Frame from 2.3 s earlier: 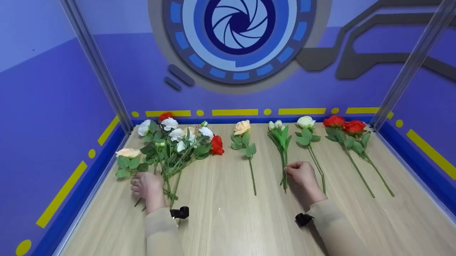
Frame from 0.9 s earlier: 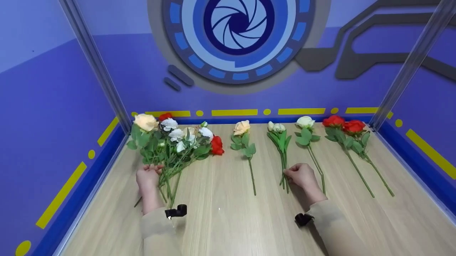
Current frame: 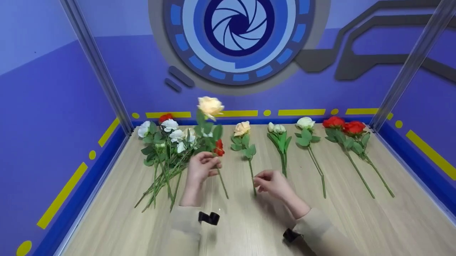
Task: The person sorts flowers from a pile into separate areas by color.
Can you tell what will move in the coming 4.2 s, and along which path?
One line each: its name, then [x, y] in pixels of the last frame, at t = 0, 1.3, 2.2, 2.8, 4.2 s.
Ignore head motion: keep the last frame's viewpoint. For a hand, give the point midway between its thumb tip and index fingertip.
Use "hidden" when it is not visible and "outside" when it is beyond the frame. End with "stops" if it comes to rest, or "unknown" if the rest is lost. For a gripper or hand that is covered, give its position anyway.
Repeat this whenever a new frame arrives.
peach rose with leafy stem: [212, 141] [257, 152] [253, 157] stops
red rose: [187, 161] [187, 161] [178, 158] [179, 156] [228, 137]
left hand: [220, 160] [183, 167] [169, 177] [170, 171] [233, 161]
right hand: [257, 181] [260, 187] [258, 190] [258, 187] [244, 181]

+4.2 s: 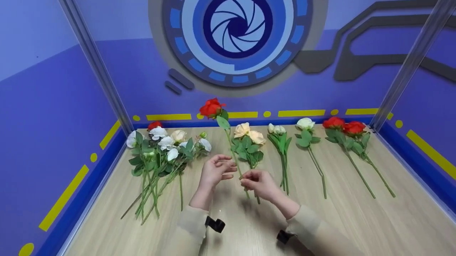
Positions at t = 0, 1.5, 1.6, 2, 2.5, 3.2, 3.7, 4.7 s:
red rose: [227, 139] [359, 155] stops
white flower spray with leaves: [185, 157] [185, 157] [185, 157] [183, 155] [181, 151] [183, 141] [209, 143] [218, 153]
left hand: [233, 162] [168, 173] [166, 174] [168, 180] [171, 178] [191, 164] [219, 162] [185, 163]
right hand: [244, 182] [378, 192] [378, 192] [378, 190] [376, 182] [315, 162] [238, 187] [223, 179]

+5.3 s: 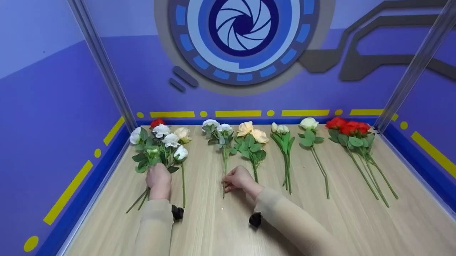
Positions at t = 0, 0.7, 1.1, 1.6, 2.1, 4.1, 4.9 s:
red rose: [157, 124] [160, 146] [155, 140] [182, 124] [211, 128] [365, 147] [364, 147]
left hand: [166, 174] [175, 168] [173, 163] [201, 155] [223, 159] [153, 179] [156, 177]
right hand: [226, 183] [225, 183] [226, 182] [217, 177] [224, 179] [391, 187] [390, 187]

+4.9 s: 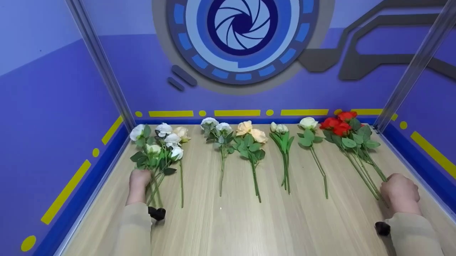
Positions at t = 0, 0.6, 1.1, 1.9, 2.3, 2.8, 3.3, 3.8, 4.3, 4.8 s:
cream rose with bud: [152, 164] [167, 156] [199, 156] [244, 159] [252, 160] [311, 143] [324, 151] [323, 156] stops
large white rose: [145, 156] [145, 156] [145, 156] [145, 156] [145, 156] [145, 156] [145, 156] [169, 162] [166, 159] [170, 144]
left hand: [154, 177] [171, 165] [204, 167] [249, 169] [246, 168] [183, 168] [181, 170] [181, 169] [178, 167] [185, 158]
right hand: [389, 187] [375, 173] [327, 162] [254, 186] [261, 182] [313, 166] [331, 170] [329, 175] [330, 174] [308, 162]

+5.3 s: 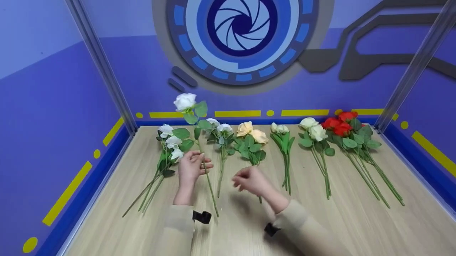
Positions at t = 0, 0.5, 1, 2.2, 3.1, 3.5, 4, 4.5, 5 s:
large white rose: [197, 144] [214, 143] [221, 149] stops
pale peach flower with bare stem: [183, 165] [183, 165] [183, 165] [185, 163] [216, 142] [237, 142] [255, 146] [260, 151] [262, 152]
left hand: [206, 156] [211, 157] [190, 167] [192, 179] [224, 166] [212, 163] [165, 175] [160, 180] [161, 182]
right hand: [235, 182] [221, 187] [223, 181] [223, 184] [223, 187] [240, 181] [258, 179] [264, 182] [267, 178]

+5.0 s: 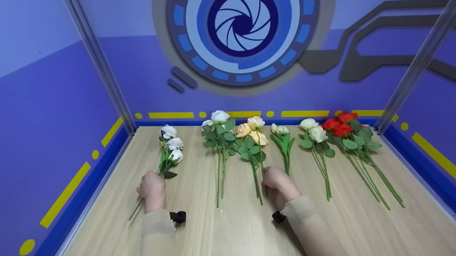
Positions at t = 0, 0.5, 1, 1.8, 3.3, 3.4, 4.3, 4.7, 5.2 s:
small white rose with dark leaves: [161, 176] [160, 168] [167, 158] [214, 157] [222, 154] stops
white flower spray with bare stem: [168, 157] [168, 157] [170, 151] [180, 158] [183, 164] [183, 163] [191, 143] [197, 137] [207, 136]
left hand: [161, 183] [161, 174] [174, 165] [217, 161] [190, 179] [190, 178] [199, 157] [204, 155] [181, 163]
right hand: [267, 179] [266, 179] [266, 173] [223, 191] [223, 179] [223, 179] [201, 183] [205, 182] [211, 176]

